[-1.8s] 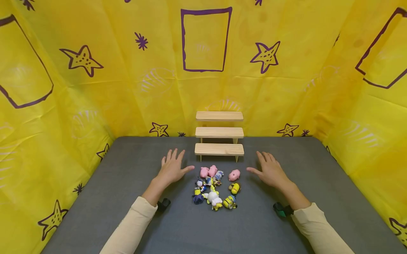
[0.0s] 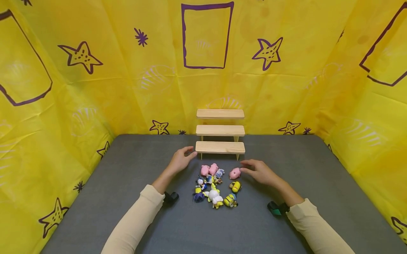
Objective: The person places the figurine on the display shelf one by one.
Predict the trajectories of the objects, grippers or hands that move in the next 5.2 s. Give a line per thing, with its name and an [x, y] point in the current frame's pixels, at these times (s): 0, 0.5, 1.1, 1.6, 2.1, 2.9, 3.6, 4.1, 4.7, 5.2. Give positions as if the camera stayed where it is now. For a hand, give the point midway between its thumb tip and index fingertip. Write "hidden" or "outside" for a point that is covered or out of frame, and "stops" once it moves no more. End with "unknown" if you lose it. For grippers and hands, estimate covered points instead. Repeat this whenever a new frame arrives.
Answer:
pink pig figurine: [235, 174] [235, 174] [234, 174] [233, 176] [233, 178] [233, 175] [232, 159] [228, 150] [218, 145] [208, 145]
right hand: [239, 168] [237, 170] [234, 172] [233, 174] [233, 175] [231, 176] [230, 161] [225, 153] [213, 148] [204, 146]

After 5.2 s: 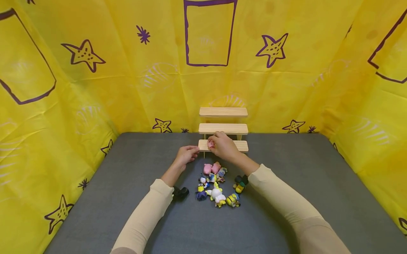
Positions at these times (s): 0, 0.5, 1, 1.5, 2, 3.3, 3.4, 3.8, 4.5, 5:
yellow and black striped figurine: [239, 188] [239, 188] [239, 188] [239, 188] [239, 188] [240, 182] [240, 181] [241, 176] [242, 174] [242, 170]
right hand: [207, 145] [203, 144] [206, 142] [214, 150] [225, 167] [239, 187] [239, 185] [239, 177] [241, 175] [241, 170]

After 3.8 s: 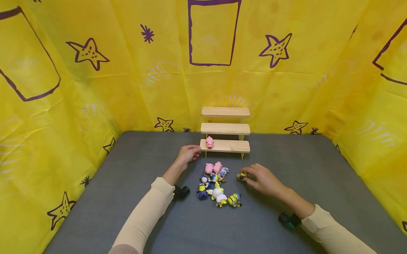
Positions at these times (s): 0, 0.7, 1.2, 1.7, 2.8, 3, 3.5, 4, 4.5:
yellow and black striped figurine: [242, 176] [244, 174] [244, 170] [242, 160] [229, 138] [226, 137] [222, 136] [219, 137] [220, 138]
right hand: [241, 178] [242, 175] [242, 170] [241, 158] [228, 136] [225, 135] [221, 133] [217, 136] [217, 137]

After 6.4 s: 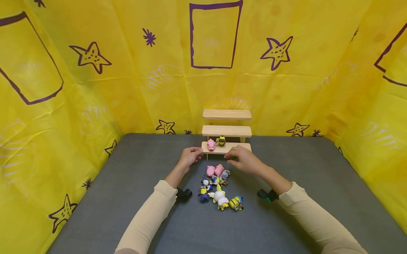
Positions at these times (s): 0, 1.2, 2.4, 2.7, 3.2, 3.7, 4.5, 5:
small pale blue figurine: [226, 174] [226, 174] [228, 176] [229, 175] [229, 173] [229, 167] [233, 148] [233, 143]
right hand: [224, 161] [223, 179] [226, 178] [228, 178] [228, 176] [227, 169] [231, 150] [230, 144]

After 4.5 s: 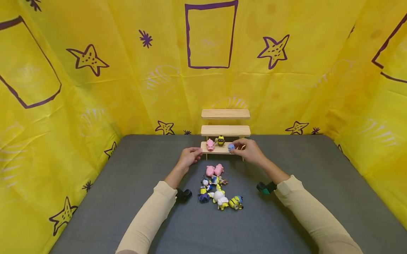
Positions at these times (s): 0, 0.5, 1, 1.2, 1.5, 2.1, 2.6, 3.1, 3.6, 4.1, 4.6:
right hand: [230, 150] [229, 144] [227, 143] [228, 143] [229, 143] [229, 145] [235, 146] [233, 163] [231, 178] [229, 200] [231, 208]

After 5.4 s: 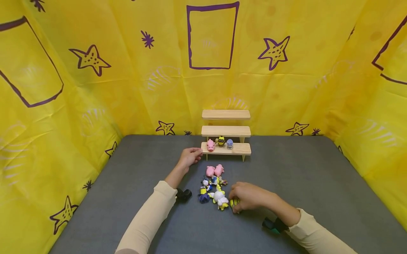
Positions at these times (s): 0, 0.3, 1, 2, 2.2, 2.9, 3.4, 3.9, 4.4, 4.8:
yellow and blue minion figurine: [235, 204] [235, 205] [233, 203] [234, 186] [235, 182] [238, 167] [241, 153] [243, 145] stops
right hand: [231, 210] [231, 211] [231, 209] [229, 188] [230, 185] [235, 169] [239, 153] [241, 144] stops

